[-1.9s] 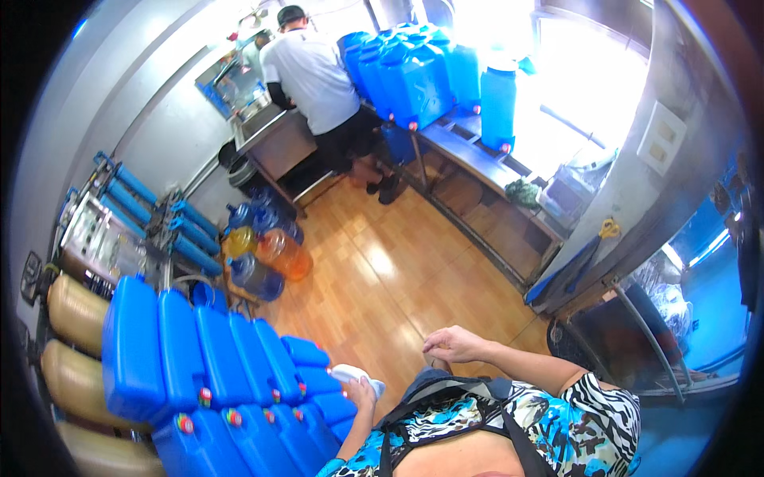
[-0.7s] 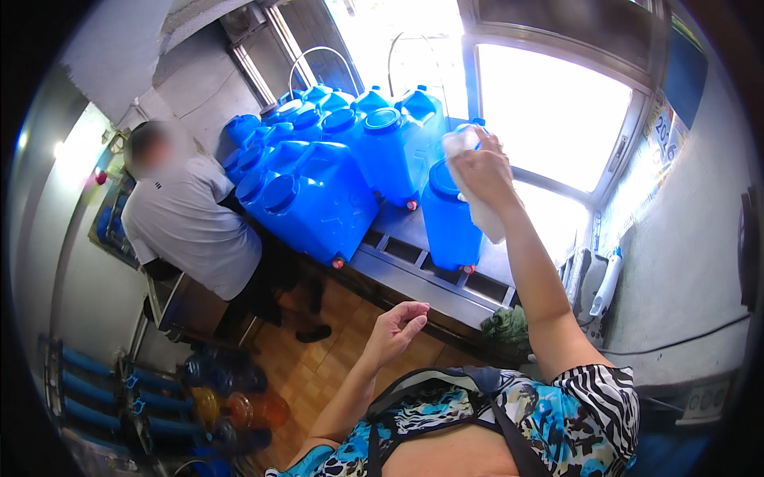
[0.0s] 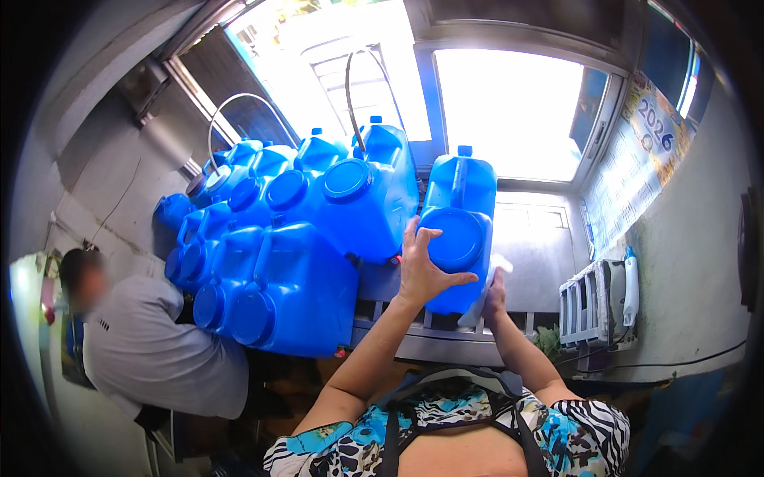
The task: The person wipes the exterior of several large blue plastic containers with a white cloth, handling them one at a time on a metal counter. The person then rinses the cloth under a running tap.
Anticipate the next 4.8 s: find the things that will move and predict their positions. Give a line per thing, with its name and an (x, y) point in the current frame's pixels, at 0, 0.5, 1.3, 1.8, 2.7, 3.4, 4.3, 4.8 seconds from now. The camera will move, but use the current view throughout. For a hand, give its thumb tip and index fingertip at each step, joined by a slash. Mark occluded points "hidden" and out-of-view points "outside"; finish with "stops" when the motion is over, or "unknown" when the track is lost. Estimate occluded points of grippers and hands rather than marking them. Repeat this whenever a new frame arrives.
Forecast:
white cloth: (492, 284) (493, 211) (456, 193) (445, 254) (450, 217) (448, 172) (446, 285) (411, 266)
large blue plastic container: (457, 227) (454, 225) (469, 223) (473, 224) (487, 241) (493, 238) (498, 236) (501, 219)
left hand: (470, 277)/(438, 233) (454, 274)/(427, 235) (497, 258)/(421, 213) (442, 254)/(436, 255) (475, 225)/(468, 207) (467, 172)/(460, 168) (467, 275)/(470, 280) (417, 282)/(419, 275)
right hand: (499, 265)/(479, 260) (500, 173)/(491, 172) (457, 212)/(450, 206) (468, 176)/(473, 175) (504, 228)/(501, 193) (510, 239)/(515, 203) (548, 247)/(553, 224) (503, 208)/(518, 192)

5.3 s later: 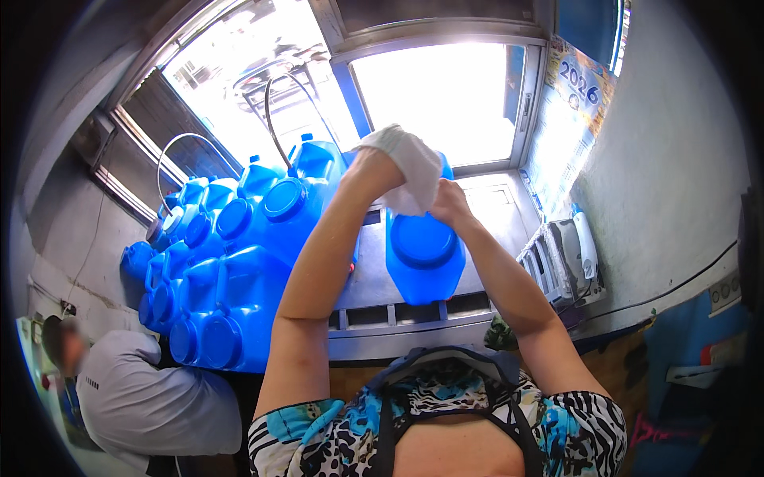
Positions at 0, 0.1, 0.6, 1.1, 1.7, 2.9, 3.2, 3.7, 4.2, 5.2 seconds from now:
white cloth: (408, 165) (428, 162) (475, 157) (422, 192) (456, 197) (442, 184) (447, 192) (467, 167) (502, 146) (455, 218)
large blue plastic container: (424, 235) (418, 231) (418, 231) (412, 242) (408, 239) (432, 199) (438, 196) (462, 183) (489, 172) (484, 161)
large blue plastic container: (306, 197) (306, 197) (306, 197) (306, 197) (306, 197) (306, 197) (312, 206) (321, 209) (415, 213) (412, 221)
left hand: (411, 169)/(414, 159) (431, 169)/(435, 157) (433, 217)/(408, 174) (394, 278)/(374, 218) (379, 310)/(387, 237) (392, 229)/(350, 195) (325, 218)/(256, 212) (332, 229)/(267, 217) (448, 271)/(369, 250) (426, 264)/(387, 204)
right hand: (422, 190)/(425, 188) (444, 174)/(436, 167) (473, 131)/(468, 130) (446, 191)/(439, 187) (448, 186)/(441, 188) (433, 220)/(438, 181) (428, 218)/(434, 192) (457, 169)/(459, 160) (500, 159)/(507, 139) (470, 205)/(447, 198)

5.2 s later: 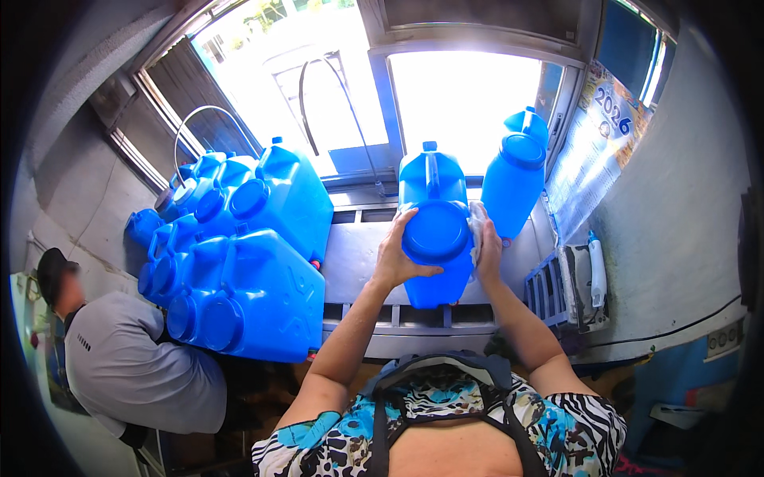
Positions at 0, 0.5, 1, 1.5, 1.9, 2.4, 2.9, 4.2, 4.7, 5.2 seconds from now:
white cloth: (476, 229) (430, 258) (384, 171) (429, 291) (407, 209) (388, 241) (392, 250) (376, 161) (367, 257) (368, 197)
large blue plastic container: (434, 227) (388, 234) (383, 236) (379, 226) (398, 222) (400, 227) (408, 218) (437, 245) (442, 254) (438, 241)
left hand: (442, 271)/(412, 206) (387, 290)/(350, 237) (385, 295)/(352, 240) (380, 297)/(345, 241) (414, 268)/(346, 215) (320, 240)/(302, 231) (404, 280)/(383, 262) (397, 168)/(407, 168) (383, 245)/(394, 252) (382, 202)/(381, 190)
right hand: (493, 218)/(471, 208) (435, 248)/(428, 240) (379, 165)/(376, 153) (418, 287)/(411, 286) (396, 206)/(392, 195) (372, 205)/(365, 198) (381, 179)/(392, 162) (468, 234)/(460, 200) (489, 243)/(482, 207) (453, 223)/(450, 189)

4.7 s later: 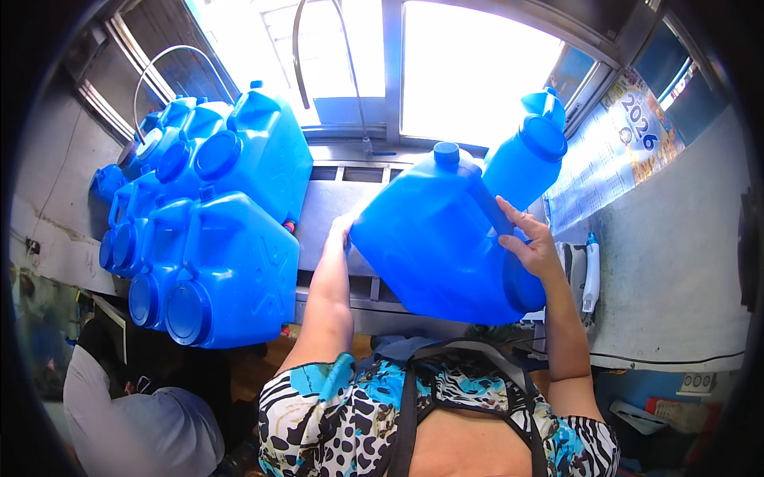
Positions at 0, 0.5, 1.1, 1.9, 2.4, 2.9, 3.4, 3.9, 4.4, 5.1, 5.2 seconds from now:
white cloth: (349, 222) (359, 158) (377, 138) (391, 286) (419, 260) (483, 210) (510, 230) (551, 164) (577, 191) (531, 149) (512, 143)
large blue plastic container: (526, 153) (526, 153) (526, 153) (526, 153) (526, 153) (526, 153) (526, 153) (527, 168) (553, 180) (564, 170) (564, 170)
large blue plastic container: (442, 238) (441, 224) (426, 228) (423, 215) (447, 226) (447, 226) (441, 206) (442, 181) (494, 160) (510, 166) (509, 165)
left hand: (368, 211)/(378, 218) (376, 166)/(374, 152) (429, 132)/(425, 132) (397, 270)/(409, 265) (390, 249)/(396, 221) (458, 285)/(382, 193) (443, 265)/(379, 181) (438, 231)/(413, 158) (497, 188)/(478, 129) (513, 191)/(482, 134) (496, 207)/(475, 163)
right hand: (500, 238)/(499, 197) (463, 209)/(465, 169) (438, 195)/(438, 158) (425, 176)/(436, 145) (417, 191)/(424, 128) (461, 175)/(453, 163) (504, 189)/(502, 198) (536, 159)/(541, 118) (568, 186)/(571, 144) (507, 128)/(520, 97) (491, 141)/(502, 115)

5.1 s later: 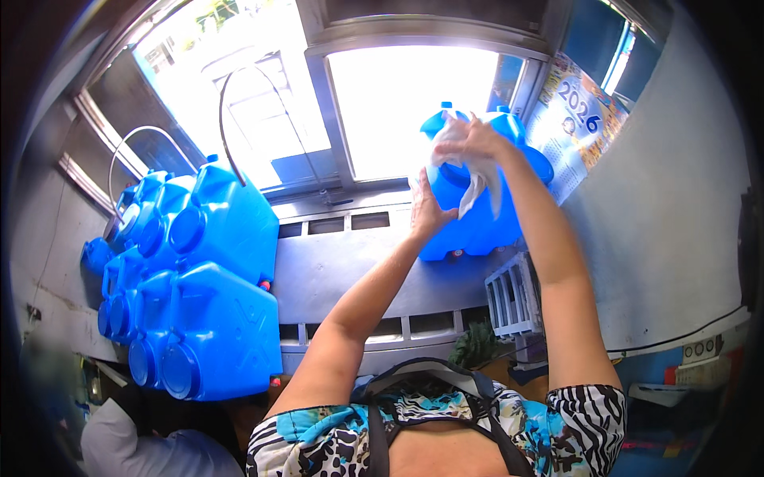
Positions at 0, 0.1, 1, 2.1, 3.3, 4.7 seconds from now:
white cloth: (468, 169) (449, 169) (347, 306) (337, 313) (364, 268) (373, 216)
large blue plastic container: (222, 332) (222, 332) (220, 336) (327, 297) (356, 262) (344, 287)
left hand: (460, 215)/(419, 167) (445, 234)/(418, 197) (210, 397)/(200, 380) (347, 365)/(284, 325) (339, 316)/(301, 237) (328, 349)/(304, 281)
right hand: (437, 157)/(449, 120) (427, 172)/(435, 144) (343, 311)/(326, 290) (311, 299)/(310, 274) (360, 255)/(356, 248) (351, 190)/(351, 184)

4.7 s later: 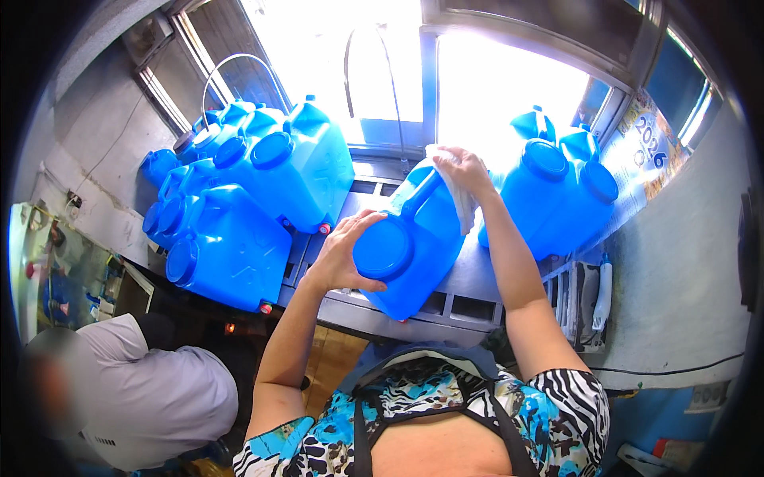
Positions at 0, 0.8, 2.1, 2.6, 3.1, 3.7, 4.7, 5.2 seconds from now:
white cloth: (454, 185) (441, 238) (423, 156) (388, 168) (388, 204) (420, 154) (420, 303) (391, 161)
large blue plastic container: (412, 238) (407, 226) (417, 205) (422, 208) (434, 202) (442, 231) (430, 222) (435, 229)
left hand: (383, 286)/(383, 215) (389, 275)/(376, 209) (427, 189)/(414, 167) (409, 190)/(404, 179) (392, 193)/(394, 202) (399, 158)/(393, 152) (424, 283)/(444, 283) (417, 192)/(393, 170)
right hand: (441, 155)/(440, 152) (462, 208)/(455, 199) (427, 158)/(428, 148) (427, 183)/(433, 160) (436, 168)/(445, 154) (455, 209)/(444, 172) (450, 205)/(440, 167) (448, 210)/(439, 169)

